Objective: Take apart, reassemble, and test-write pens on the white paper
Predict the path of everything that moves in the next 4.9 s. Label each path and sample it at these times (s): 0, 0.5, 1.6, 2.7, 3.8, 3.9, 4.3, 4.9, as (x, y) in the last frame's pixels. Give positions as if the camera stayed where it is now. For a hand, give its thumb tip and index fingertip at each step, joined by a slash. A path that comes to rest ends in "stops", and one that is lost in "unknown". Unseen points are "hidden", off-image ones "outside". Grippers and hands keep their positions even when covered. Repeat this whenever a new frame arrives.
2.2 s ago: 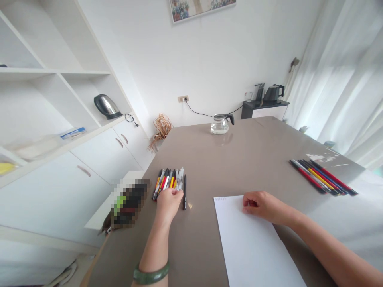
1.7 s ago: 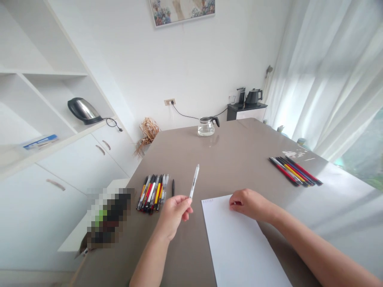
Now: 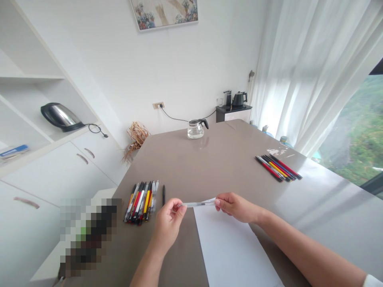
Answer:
left hand: (185, 207)/(184, 208) (184, 208)/(182, 219) (180, 205)/(182, 210) (179, 204)/(181, 206) (179, 205)/(181, 204) (180, 205)/(180, 199) (178, 205)/(181, 203) (178, 205)/(182, 208)

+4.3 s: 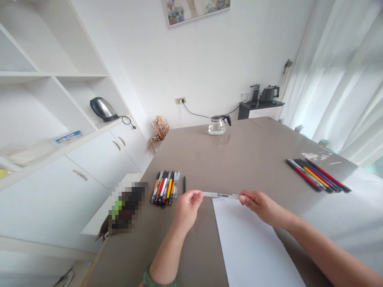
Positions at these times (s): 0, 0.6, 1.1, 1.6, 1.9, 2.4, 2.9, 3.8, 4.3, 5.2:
clear retractable pen barrel: (221, 195) (221, 196) (219, 198) (219, 205) (218, 206) (222, 214) (235, 232) (245, 238) (252, 222) (255, 222)
frosted white pen grip section: (207, 194) (207, 195) (205, 194) (203, 193) (198, 192) (207, 194) (210, 196) (202, 192) (201, 187) (203, 180)
pen ink refill: hidden hidden hidden hidden hidden hidden (223, 215) (224, 211) (237, 192) (240, 192)
left hand: (202, 195)/(204, 194) (203, 195)/(205, 199) (203, 195)/(206, 194) (206, 197)/(209, 191) (203, 195)/(204, 196) (211, 200)/(214, 199) (214, 201)/(218, 199) (205, 194)/(209, 191) (206, 190)/(205, 191) (207, 184)/(203, 185)
right hand: (242, 198)/(250, 209) (241, 199)/(249, 209) (237, 203)/(242, 213) (233, 214)/(240, 223) (233, 216)/(237, 223) (235, 225)/(229, 225) (231, 226)/(228, 226) (232, 221)/(236, 226) (241, 199)/(241, 204) (244, 200)/(244, 204)

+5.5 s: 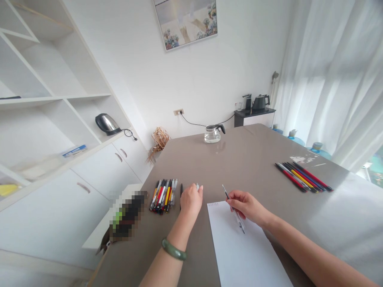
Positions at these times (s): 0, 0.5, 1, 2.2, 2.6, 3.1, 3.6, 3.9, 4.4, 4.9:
clear retractable pen barrel: (239, 221) (228, 227) (223, 224) (208, 220) (204, 217) (205, 216) (210, 220) (211, 219) (210, 222) (209, 222)
pen ink refill: (227, 195) (218, 199) (215, 200) (203, 192) (198, 190) (199, 190) (209, 194) (211, 190) (216, 185) (216, 190)
small metal pen spring: hidden hidden (217, 203) hidden (205, 190) stops
left hand: (204, 188)/(201, 192) (218, 203)/(224, 198) (217, 205)/(219, 199) (204, 198)/(208, 197) (200, 196)/(202, 194) (201, 196)/(204, 196) (210, 200)/(213, 200) stops
right hand: (230, 201)/(230, 206) (221, 209)/(219, 211) (220, 205)/(223, 209) (208, 190)/(211, 192) (207, 190)/(210, 194) (212, 183)/(214, 187) (213, 193)/(213, 196) (214, 190)/(215, 193) (216, 178)/(220, 180) (215, 182)/(217, 184)

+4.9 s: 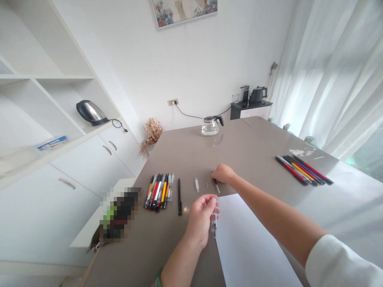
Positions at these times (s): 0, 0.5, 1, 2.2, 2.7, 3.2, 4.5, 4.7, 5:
clear retractable pen barrel: (214, 222) (214, 223) (215, 224) (219, 201) (217, 200) (218, 200) (227, 188) (225, 206) (225, 208)
small black pen plunger: hidden hidden hidden (232, 185) (225, 181) stops
left hand: (214, 199)/(216, 199) (215, 199)/(214, 195) (216, 199)/(217, 196) (221, 203)/(222, 204) (217, 201)/(219, 203) (218, 201)/(219, 203) (209, 194)/(221, 199) (216, 198)/(225, 203) (226, 207)/(229, 208)
right hand: (215, 177)/(217, 178) (213, 174)/(217, 177) (226, 202)/(224, 206) (235, 181)/(231, 184) (224, 179)/(225, 180) (223, 178)/(224, 179) (235, 185)/(236, 190) (230, 191)/(233, 198) (231, 192)/(228, 198)

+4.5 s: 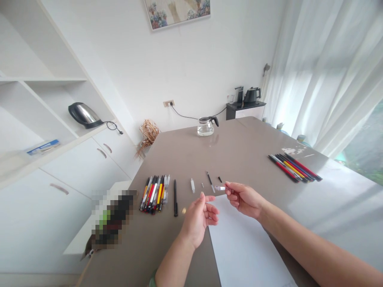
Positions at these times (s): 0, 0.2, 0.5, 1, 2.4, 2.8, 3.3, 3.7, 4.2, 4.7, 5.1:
clear retractable pen barrel: (220, 188) (218, 205) (218, 208) (217, 207) (217, 205) (219, 208) (237, 180) (242, 179) (242, 178) (240, 176) (240, 176)
white sheet of paper: (241, 242) (241, 242) (241, 242) (241, 242) (241, 242) (241, 242) (241, 242) (241, 242) (241, 242) (238, 236) (235, 235)
left hand: (202, 195)/(215, 198) (209, 198)/(219, 203) (219, 206)/(223, 208) (217, 206)/(221, 207) (216, 205)/(220, 204) (219, 206)/(222, 203) (221, 209)/(224, 209) (220, 208)/(223, 210) (220, 208)/(224, 210) (239, 239)/(239, 223) (244, 280)/(236, 224)
right hand: (228, 185)/(229, 189) (223, 191)/(226, 197) (224, 191)/(221, 197) (231, 180)/(229, 182) (224, 172)/(226, 177) (224, 196)/(222, 203) (237, 169)/(239, 176) (235, 172)/(242, 176) (235, 170)/(242, 175) (245, 219)/(235, 205) (250, 235)/(233, 212)

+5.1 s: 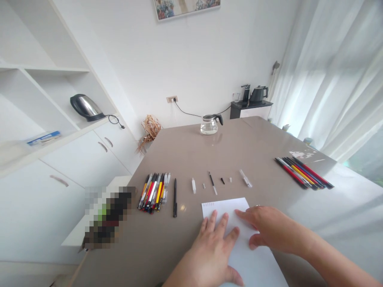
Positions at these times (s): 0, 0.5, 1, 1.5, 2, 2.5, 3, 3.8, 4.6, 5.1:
clear retractable pen barrel: (245, 179) (245, 179) (245, 179) (245, 179) (243, 177) (244, 176) (247, 178) (251, 180) (242, 194) (232, 207)
left hand: outside/(240, 231) outside/(236, 227) (251, 275)/(233, 218) (254, 282)/(234, 221) (255, 281)/(233, 221) (253, 281)/(233, 221) (253, 283)/(232, 221) outside/(233, 225) (251, 284)/(235, 229) (234, 227)/(230, 212)
right hand: (255, 244)/(237, 218) (254, 241)/(235, 213) (254, 239)/(235, 214) (250, 217)/(240, 206) (249, 183)/(244, 169) (249, 185)/(245, 178) unknown

